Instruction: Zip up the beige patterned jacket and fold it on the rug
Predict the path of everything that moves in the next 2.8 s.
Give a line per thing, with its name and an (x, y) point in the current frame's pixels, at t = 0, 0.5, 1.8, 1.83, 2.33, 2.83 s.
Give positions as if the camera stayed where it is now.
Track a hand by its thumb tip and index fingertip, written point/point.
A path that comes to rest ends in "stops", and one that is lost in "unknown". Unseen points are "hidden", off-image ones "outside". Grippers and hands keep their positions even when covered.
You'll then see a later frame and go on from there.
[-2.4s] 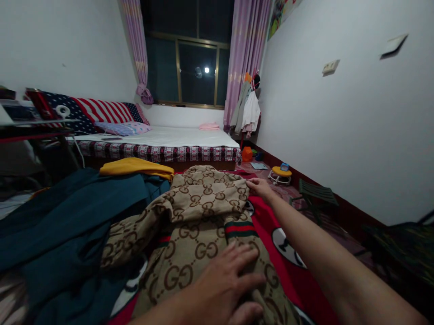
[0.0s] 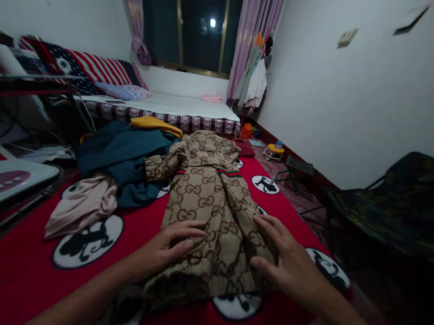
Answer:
beige patterned jacket: (207, 199) (208, 199) (205, 200) (206, 201) (205, 181) (198, 177)
left hand: (195, 244)/(206, 235) (198, 299)/(210, 258) (203, 191)/(213, 192) (202, 192)/(212, 193) (201, 199)/(217, 194) (203, 199)/(218, 193)
right hand: (254, 253)/(254, 217) (259, 226)/(252, 207) (258, 285)/(243, 273) (259, 285)/(244, 275) (216, 175)/(219, 173) (211, 163)/(211, 159)

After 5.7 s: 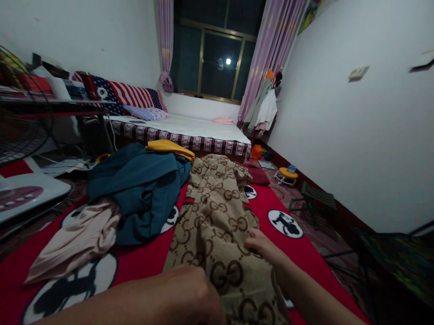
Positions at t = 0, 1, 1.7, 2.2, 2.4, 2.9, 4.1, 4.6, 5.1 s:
beige patterned jacket: (217, 221) (215, 194) (215, 201) (214, 198) (214, 199) (216, 234) (217, 236) (221, 242) (227, 183)
left hand: outside (240, 241)/(235, 208) (231, 241)/(240, 223) (239, 250)/(237, 213) (234, 248)/(235, 211) (214, 229)/(216, 211) (159, 295)/(199, 285) (181, 323)/(202, 296) (199, 170)/(204, 172)

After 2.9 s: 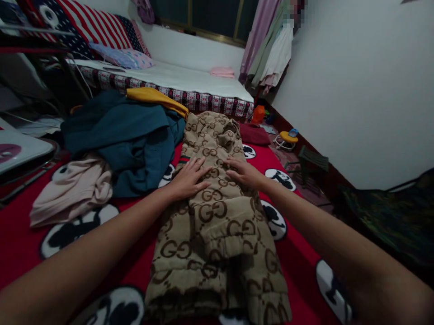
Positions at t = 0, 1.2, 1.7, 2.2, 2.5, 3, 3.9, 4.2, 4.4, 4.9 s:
beige patterned jacket: (214, 190) (214, 190) (218, 194) (224, 113) (212, 145) (213, 141) (211, 149) (211, 146) (211, 142) (215, 136)
left hand: (211, 185)/(213, 169) (162, 235)/(197, 227) (180, 254)/(199, 235) (190, 109)/(198, 119) (198, 123)/(193, 126) (198, 122)/(197, 119) (207, 143)/(206, 138) (195, 148)/(197, 147) (187, 167)/(183, 153) (202, 170)/(206, 153)
right hand: (226, 176)/(221, 164) (257, 245)/(241, 220) (259, 240)/(243, 225) unknown

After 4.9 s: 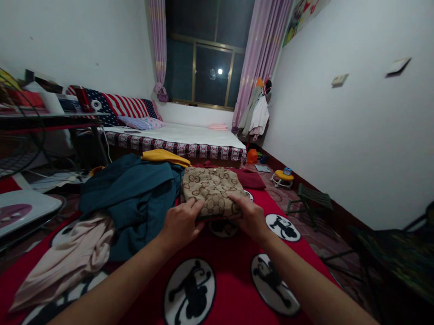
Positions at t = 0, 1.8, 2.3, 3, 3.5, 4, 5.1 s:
beige patterned jacket: (213, 191) (231, 170) (229, 168) (232, 171) stops
dark teal garment: (134, 197) (134, 197) (134, 197) (134, 197) (134, 197) (140, 197) (191, 213)
left hand: (202, 222)/(205, 204) (216, 173)/(206, 164) (222, 174)/(221, 166) (208, 209)/(204, 199) (205, 226)/(200, 212) (168, 174)/(164, 159) (201, 256)/(195, 221)
right hand: (240, 215)/(229, 196) (253, 172)/(254, 169) (240, 166)/(241, 160) (247, 206)/(251, 198) (229, 237)/(228, 228) (230, 238)/(225, 229) (244, 223)/(238, 220)

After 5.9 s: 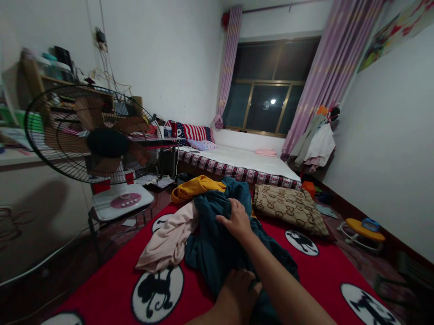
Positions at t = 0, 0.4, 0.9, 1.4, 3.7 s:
dark teal garment: (229, 242) (230, 246) (234, 247) (229, 250) (242, 261)
mustard yellow garment: (197, 187) (197, 187) (197, 187) (212, 193) hidden
left hand: (268, 324)/(262, 288) (271, 301)/(275, 287) (260, 318)/(267, 309) (203, 206)/(207, 186) unknown
right hand: (219, 217)/(228, 200) (209, 219)/(215, 213) (248, 255)/(241, 240) (252, 267)/(242, 250) (292, 250)/(293, 242)

